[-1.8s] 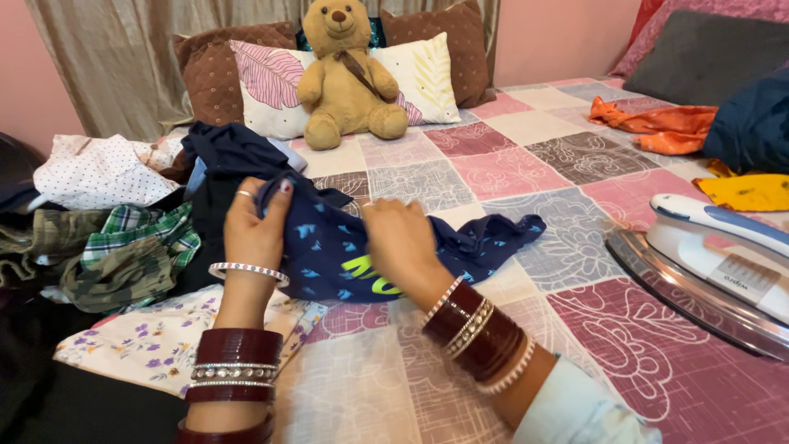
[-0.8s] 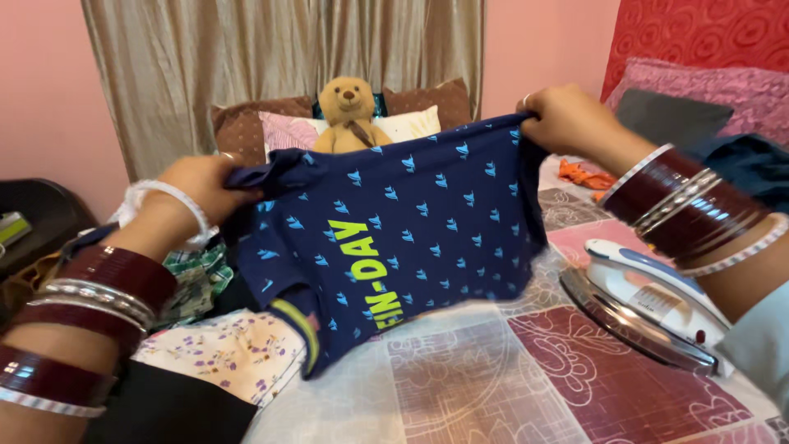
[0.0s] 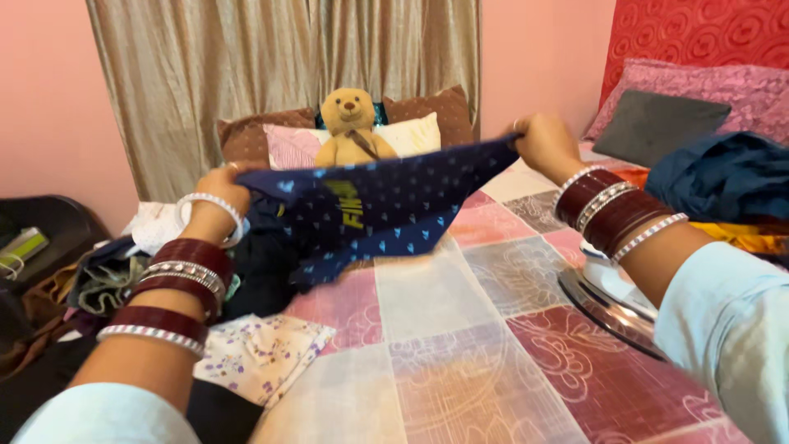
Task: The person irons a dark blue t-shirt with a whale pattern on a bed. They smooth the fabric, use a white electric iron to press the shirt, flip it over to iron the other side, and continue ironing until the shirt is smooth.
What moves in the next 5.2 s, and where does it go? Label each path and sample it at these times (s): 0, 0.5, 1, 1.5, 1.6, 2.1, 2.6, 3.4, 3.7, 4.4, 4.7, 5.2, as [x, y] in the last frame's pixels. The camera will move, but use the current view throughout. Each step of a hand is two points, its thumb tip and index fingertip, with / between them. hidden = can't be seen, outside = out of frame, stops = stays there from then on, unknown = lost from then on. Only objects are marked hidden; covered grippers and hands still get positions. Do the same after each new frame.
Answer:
dark blue whale-pattern t-shirt: [376, 210] [400, 333] [423, 370] [423, 345] [424, 346] [416, 334] [423, 322] [415, 346] [411, 342] [425, 342] [434, 341] [434, 341]
white and blue electric iron: [616, 296] [616, 296] [616, 296] [616, 296] [616, 296] [616, 296] [616, 296] [616, 296] [616, 296] [616, 296] [616, 296] [650, 296]
left hand: [250, 190]/[261, 167] [300, 421]/[301, 395] [382, 346]/[382, 338] [338, 339]/[315, 320] [354, 331]/[330, 306] [349, 301]/[332, 285] [313, 319]/[285, 314] [386, 311]/[384, 303] [344, 313]/[322, 298] [404, 325]/[376, 303] [442, 331]/[424, 310] [442, 332]/[423, 310]
right hand: [517, 143]/[504, 136] [564, 310]/[541, 314] [464, 344]/[449, 320] [490, 313]/[508, 288] [472, 309]/[489, 286] [470, 279]/[474, 261] [342, 344]/[334, 318] [392, 319]/[393, 294] [465, 286]/[480, 266] [489, 350]/[485, 317] [477, 337]/[481, 306] [640, 272]/[659, 257]

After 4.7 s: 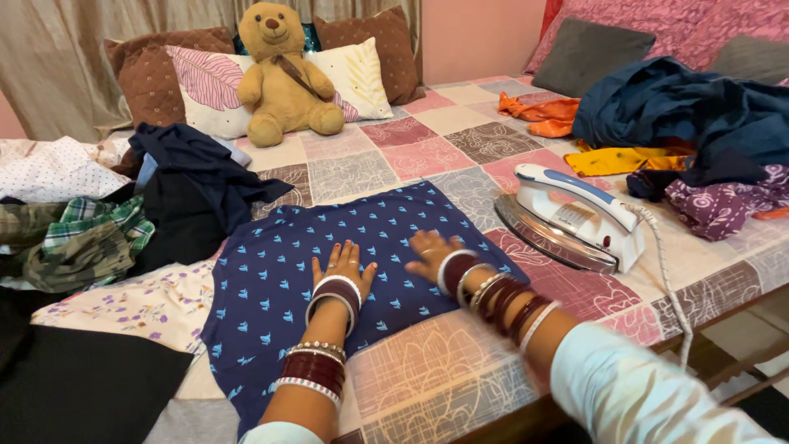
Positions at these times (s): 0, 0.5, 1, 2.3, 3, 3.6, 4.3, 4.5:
white and blue electric iron: [570, 218] [559, 218] [488, 230] [300, 257] [288, 255] [313, 292] [293, 298] [296, 304]
white cloth with purple flowers: [136, 306] [136, 306] [136, 306] [136, 306] [136, 306] [82, 313] [87, 308] [89, 308]
left hand: [373, 264]/[355, 246] [372, 264]/[353, 245] [340, 263]/[349, 250] [219, 272]/[213, 264] [226, 289]/[218, 274] [179, 284]/[158, 268] [169, 287]/[176, 274] [152, 265]/[171, 265]
right hand: [407, 267]/[411, 238] [552, 197]/[569, 182] [489, 211]/[499, 193] [271, 218]/[273, 200] [259, 216]/[260, 195] [286, 256]/[273, 228] [263, 263]/[250, 235] [267, 272]/[248, 244]

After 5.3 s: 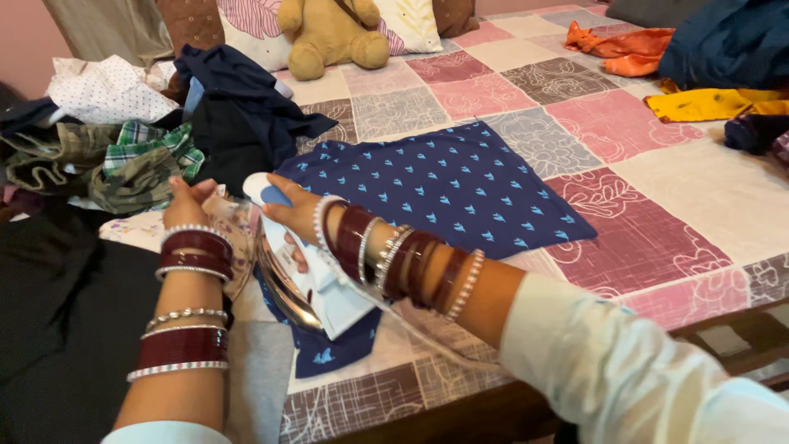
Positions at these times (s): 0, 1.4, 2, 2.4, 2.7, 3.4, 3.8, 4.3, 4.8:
white and blue electric iron: [302, 265] [407, 226] [446, 227] [442, 216] [472, 226] [490, 207] [471, 191] [514, 196] [502, 176]
white cloth with purple flowers: [154, 231] [211, 235] stops
left hand: [171, 179]/[216, 182] [323, 197]/[321, 195] [345, 205]/[330, 195] [372, 186]/[366, 188] [389, 200]/[372, 191] [397, 204]/[369, 190] [423, 198]/[399, 181] [430, 201]/[396, 183] [430, 200]/[398, 182]
right hand: [267, 212]/[270, 180] [391, 173]/[390, 143] [426, 190]/[425, 146] [430, 178]/[414, 132] [464, 185]/[441, 135] [484, 171]/[465, 128] [465, 150]/[455, 110] [510, 158]/[493, 117] [497, 143]/[487, 105]

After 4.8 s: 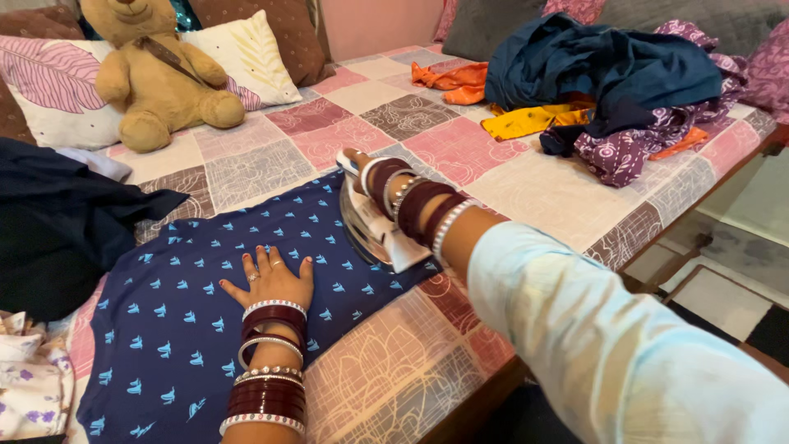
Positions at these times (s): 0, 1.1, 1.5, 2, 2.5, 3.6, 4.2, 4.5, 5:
white and blue electric iron: [376, 220] [339, 211] [342, 206] [270, 235] [269, 238] [273, 238] [243, 250] [198, 249] [192, 264]
left hand: [306, 261]/[268, 247] [197, 264]/[163, 254] [179, 266]/[141, 257] [154, 267]/[109, 270] [166, 245]/[145, 250] [127, 260]/[129, 230] [125, 280]/[116, 279] [117, 284]/[112, 280] [107, 286]/[101, 287]
right hand: [363, 188]/[346, 153] [321, 175]/[309, 141] [311, 187]/[286, 148] [248, 219]/[205, 180] [257, 228]/[207, 190] [260, 225]/[213, 193] [220, 234]/[175, 197] [167, 224]/[126, 188] [150, 234]/[122, 194]

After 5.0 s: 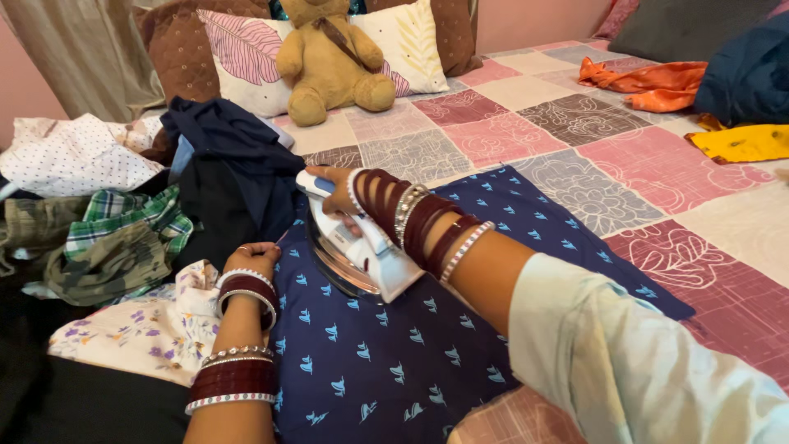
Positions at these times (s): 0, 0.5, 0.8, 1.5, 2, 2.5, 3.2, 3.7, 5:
white and blue electric iron: [357, 244] [318, 221] [360, 257] [328, 256] [367, 291] [340, 281] [357, 309] [387, 381] outside
left hand: [278, 249]/[271, 249] [277, 248]/[272, 248] [274, 255]/[269, 252] [258, 263]/[253, 249] [224, 243]/[254, 250] [204, 250]/[248, 247] [207, 261]/[257, 273] [185, 287]/[249, 279] [175, 302]/[248, 278]
right hand: [330, 209]/[309, 167] [296, 190]/[295, 159] [334, 230]/[304, 183] [303, 224]/[279, 180] [332, 263]/[299, 208] [316, 246]/[282, 194] [327, 273]/[300, 213] [345, 354]/[300, 273] [379, 443]/[301, 353]

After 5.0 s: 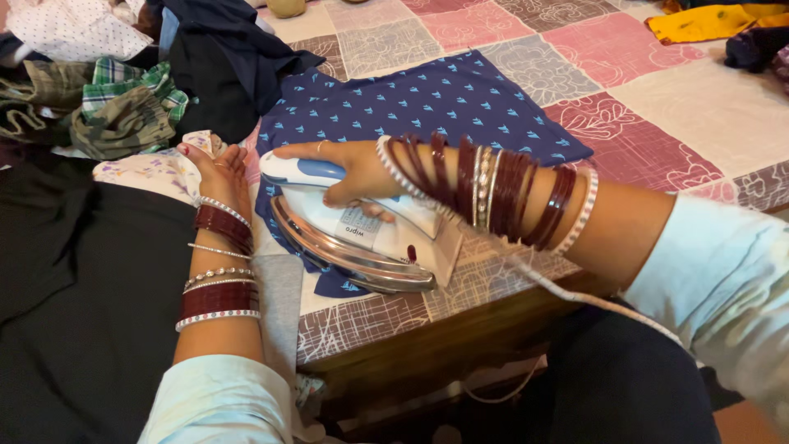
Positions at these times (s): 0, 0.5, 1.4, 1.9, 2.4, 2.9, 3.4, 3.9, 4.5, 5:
white and blue electric iron: [357, 228] [338, 209] [388, 180] [404, 175] [414, 156] [434, 144] [483, 143] [496, 131] [497, 120] [510, 108]
left hand: [182, 149]/[240, 147] [176, 151]/[238, 149] [296, 106]/[304, 129] [291, 130]/[311, 135] [317, 131]/[319, 142] [374, 148]/[336, 138] [404, 127]/[388, 118] [416, 133]/[387, 117] [426, 137]/[396, 119] [423, 135]/[394, 117]
right hand: [332, 203]/[278, 149] [314, 172]/[268, 121] [376, 136]/[346, 84] [393, 130]/[365, 83] [401, 114]/[377, 65] [431, 107]/[407, 56] [472, 98]/[448, 49] [487, 92]/[470, 45] [493, 85]/[474, 36] [502, 72]/[490, 26]

